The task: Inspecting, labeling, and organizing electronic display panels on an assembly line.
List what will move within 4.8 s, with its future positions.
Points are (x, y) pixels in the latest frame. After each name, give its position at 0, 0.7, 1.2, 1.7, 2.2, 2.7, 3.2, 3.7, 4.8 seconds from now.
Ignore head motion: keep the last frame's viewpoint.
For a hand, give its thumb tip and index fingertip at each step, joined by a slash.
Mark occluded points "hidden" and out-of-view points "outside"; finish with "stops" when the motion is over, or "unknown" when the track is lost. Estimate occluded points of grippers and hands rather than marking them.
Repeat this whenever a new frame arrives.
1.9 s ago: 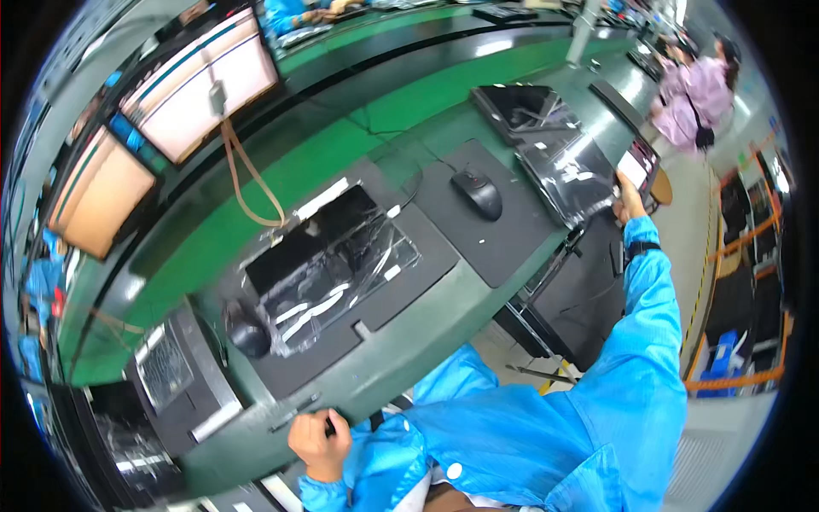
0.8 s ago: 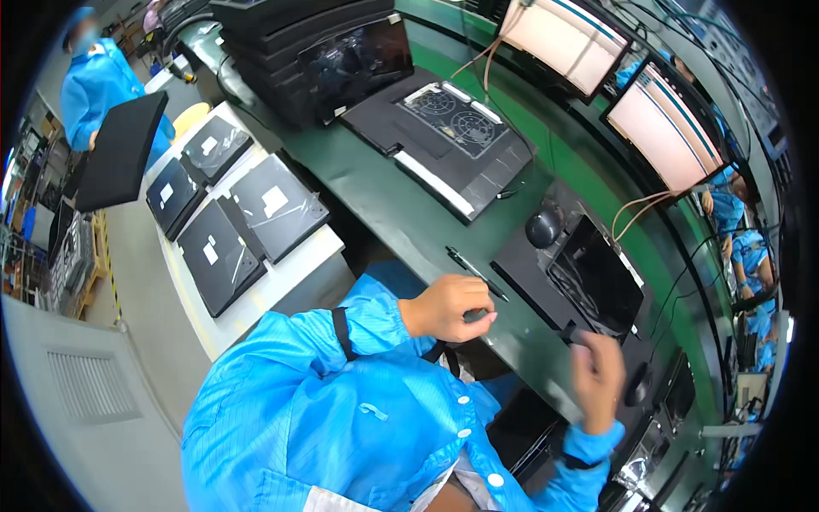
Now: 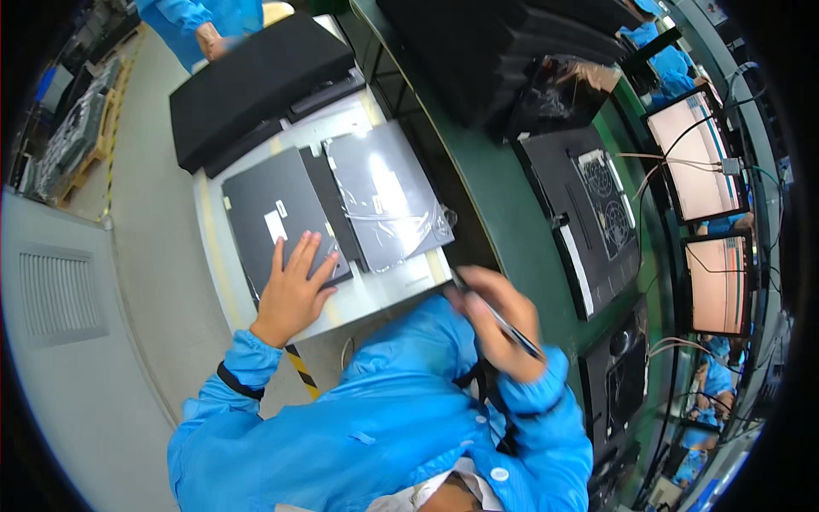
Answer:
black pen: (499, 320) (415, 226) (318, 222) (334, 228) (426, 254) (400, 256) (522, 359) (559, 313) (559, 313)
black foam tray with two tablets: (333, 211) (333, 211) (333, 211) (333, 211) (330, 206) (284, 153) (310, 173) stops
left hand: (331, 293)/(334, 256) (331, 294)/(336, 261) (323, 299)/(342, 285) (323, 297)/(339, 281) (327, 291)/(320, 249) (272, 229)/(267, 190) (385, 248)/(387, 226) (536, 333)/(567, 314) (539, 416)/(563, 415)
right hand: (468, 305)/(469, 288) (387, 214)/(387, 213) (290, 221)/(291, 213) (306, 218)/(306, 206) (412, 248)/(441, 216) (385, 260)/(403, 220) (508, 347)/(524, 328) (555, 382)/(584, 365) outside

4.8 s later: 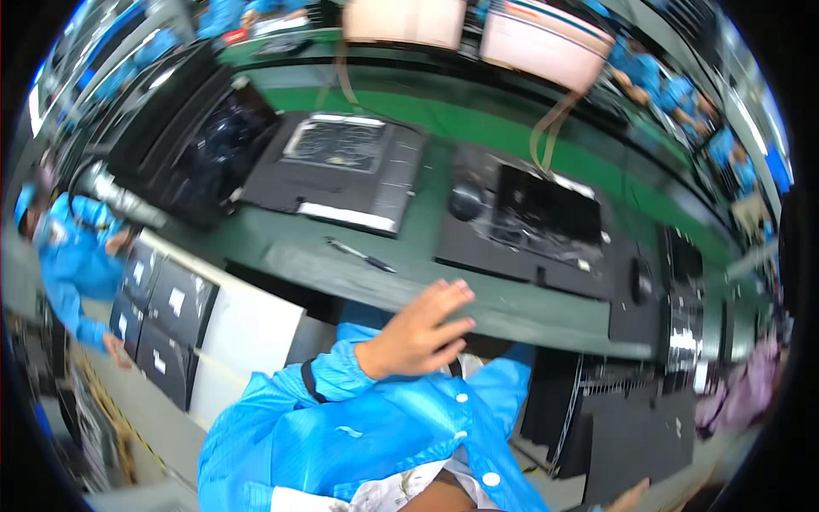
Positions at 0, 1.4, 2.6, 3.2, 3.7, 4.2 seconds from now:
black foam tray: (637, 445) (232, 376) stops
plastic-wrapped tablet: (548, 215) (548, 215) (560, 221) (221, 323) (247, 331) (281, 322)
black USB cable: hidden hidden (633, 240) (568, 296) stops
left hand: (453, 339)/(468, 319) (277, 355)/(308, 347) (550, 258)/(555, 212) (221, 346)/(220, 329) (220, 343)/(197, 343) (460, 300)/(466, 292)
right hand: (638, 466)/(634, 459) (424, 323)/(422, 311) (624, 242)/(628, 239) (580, 270)/(581, 254) (631, 291)/(652, 278) (623, 277)/(642, 264)

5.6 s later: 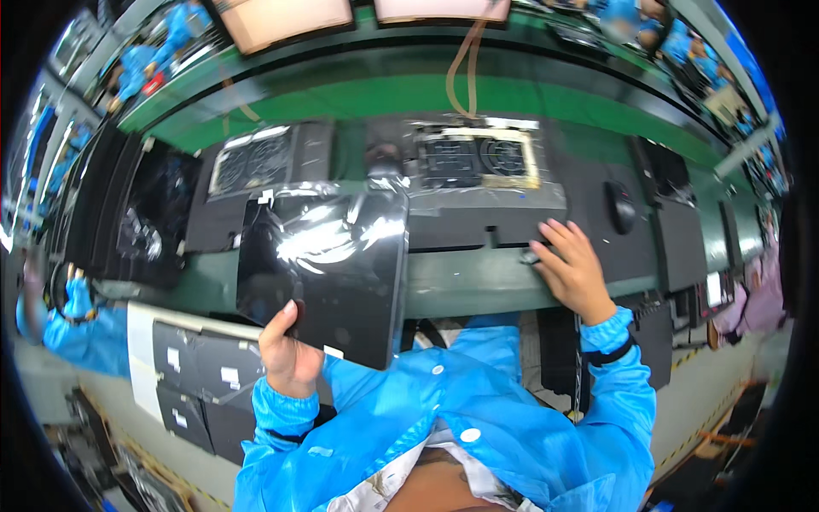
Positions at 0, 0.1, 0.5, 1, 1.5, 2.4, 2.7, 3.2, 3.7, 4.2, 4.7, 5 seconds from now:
plastic-wrapped tablet: (325, 271) (297, 274) (302, 280) (339, 339) (351, 337) (496, 175) (490, 168) stops
plastic-wrapped tablet: (665, 170) (665, 170) (665, 170) (665, 170) (665, 170) (665, 170) (665, 170) (665, 170) (665, 170) (668, 168) (386, 314) (234, 347)
black USB cable: (531, 257) (530, 263) (435, 271) (394, 326) (398, 322) (573, 169) stops
black USB cable: (335, 184) (335, 184) (335, 184) (335, 184) (335, 184) (335, 184) (335, 184) (335, 184) (335, 184) (335, 184) (333, 167) (332, 156)
left hand: (292, 304)/(307, 282) (265, 312)/(274, 295) (262, 315)/(271, 299) (308, 371)/(301, 361) (322, 362)/(317, 352) (423, 279)/(412, 238) (424, 285)/(414, 241) (427, 286)/(417, 242) (413, 283)/(411, 241) (405, 283)/(407, 257) (254, 264)/(322, 248) (208, 358)/(209, 333)
right hand: (544, 263)/(538, 243) (543, 264)/(538, 252) (450, 289)/(440, 260) (428, 327)/(403, 318) (433, 322)/(408, 314) (570, 186)/(560, 186) (559, 173)/(548, 175) (541, 205)/(548, 180) (585, 186)/(597, 163) (665, 186)/(670, 174) (492, 344)/(469, 347) (334, 215)/(319, 197)

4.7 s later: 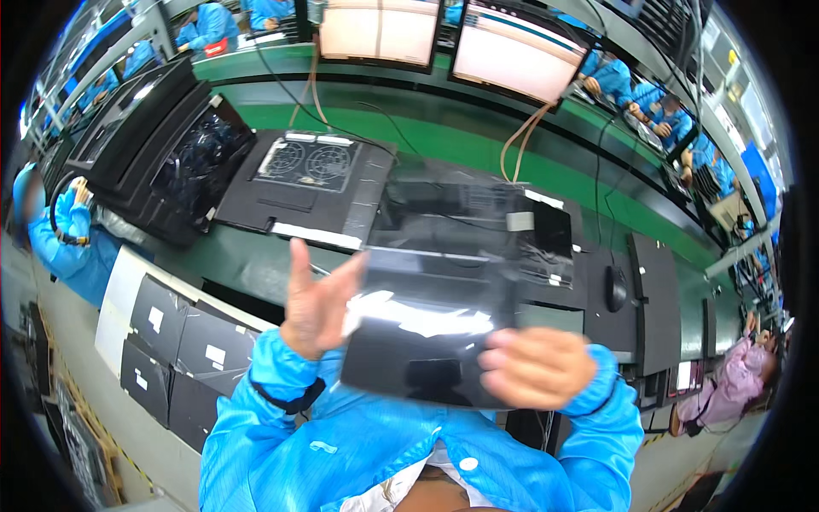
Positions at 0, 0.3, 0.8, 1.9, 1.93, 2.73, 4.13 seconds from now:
plastic-wrapped tablet: (429, 326) (248, 326) (264, 338) (303, 344) (303, 345) (298, 207) (309, 178)
black USB cable: (390, 191) (393, 182) (403, 198) (348, 318) (349, 318) (392, 197) (381, 184)
left hand: (310, 252)/(371, 258) (213, 328)/(219, 304) (240, 353)/(241, 325) (284, 374)/(281, 355) (284, 374)/(282, 356) (230, 216)/(213, 196) (239, 396)/(220, 385)
right hand: (509, 368)/(495, 365) (381, 233)/(372, 213) (404, 218)/(400, 213) (363, 309)/(344, 308) (364, 310)/(345, 309) (360, 203)/(351, 205) (337, 288)/(339, 266)

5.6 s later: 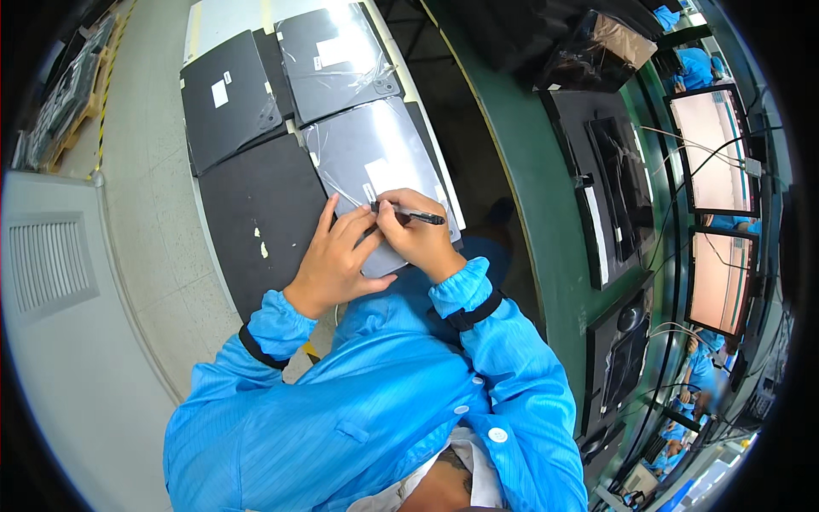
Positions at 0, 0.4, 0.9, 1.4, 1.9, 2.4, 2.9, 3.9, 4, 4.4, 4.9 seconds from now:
black pen: (409, 212) (460, 279) (592, 318) (587, 317) (580, 324) (585, 312) stops
black foam tray: (593, 467) (593, 467) (593, 467) (593, 467) (593, 467) (593, 467) (593, 467) (555, 493) outside (481, 501) (481, 501)
left hand: (387, 275)/(387, 227) (384, 276)/(382, 230) (521, 326)/(535, 317) (570, 315)/(579, 314) (586, 306)/(606, 293) (589, 288)/(603, 282) (589, 277)/(601, 272) (592, 289)/(599, 285) (596, 285)/(601, 280) (595, 278)/(598, 273) (597, 274)/(598, 266)
right hand: (385, 205)/(384, 201) (444, 257)/(446, 237) (574, 327)/(571, 341) (564, 348)/(568, 349) (571, 372)/(570, 374) (573, 362)/(590, 357) (582, 359)/(597, 355) (509, 506)/outside outside (478, 483)/(475, 471) (477, 470)/(469, 461)

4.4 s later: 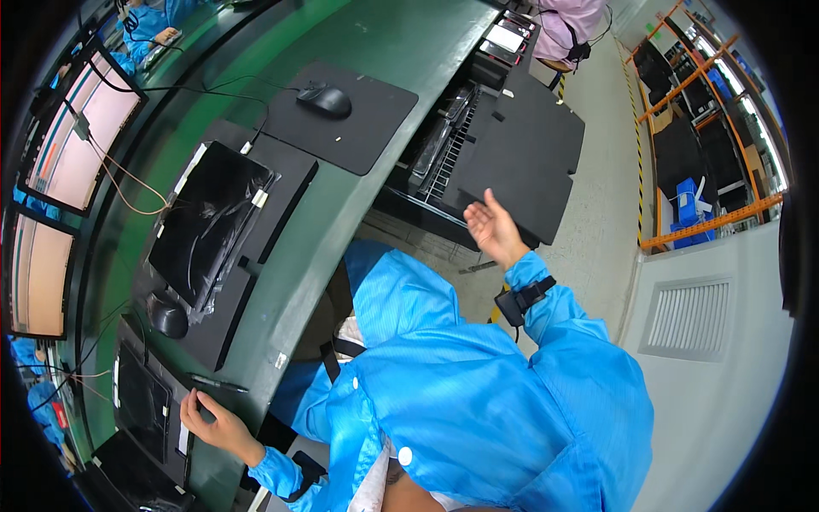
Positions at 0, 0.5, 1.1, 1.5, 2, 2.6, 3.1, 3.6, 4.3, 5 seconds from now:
left hand: (198, 395)/(193, 392) (196, 400)/(191, 398) (322, 387)/(322, 383) (242, 402)/(238, 395) (228, 401)/(225, 396) (307, 391)/(307, 388) (396, 200)/(394, 205) (382, 183)/(383, 187) (397, 179)/(386, 179) (399, 200)/(391, 191)
right hand: (491, 191)/(478, 203) (474, 201)/(468, 220) (409, 175)/(419, 179) (449, 206)/(442, 184) (444, 207)/(445, 195) (445, 141)/(452, 145) (437, 118)/(441, 130) (430, 118)/(423, 127) (440, 117)/(435, 121) (439, 129)/(433, 134)

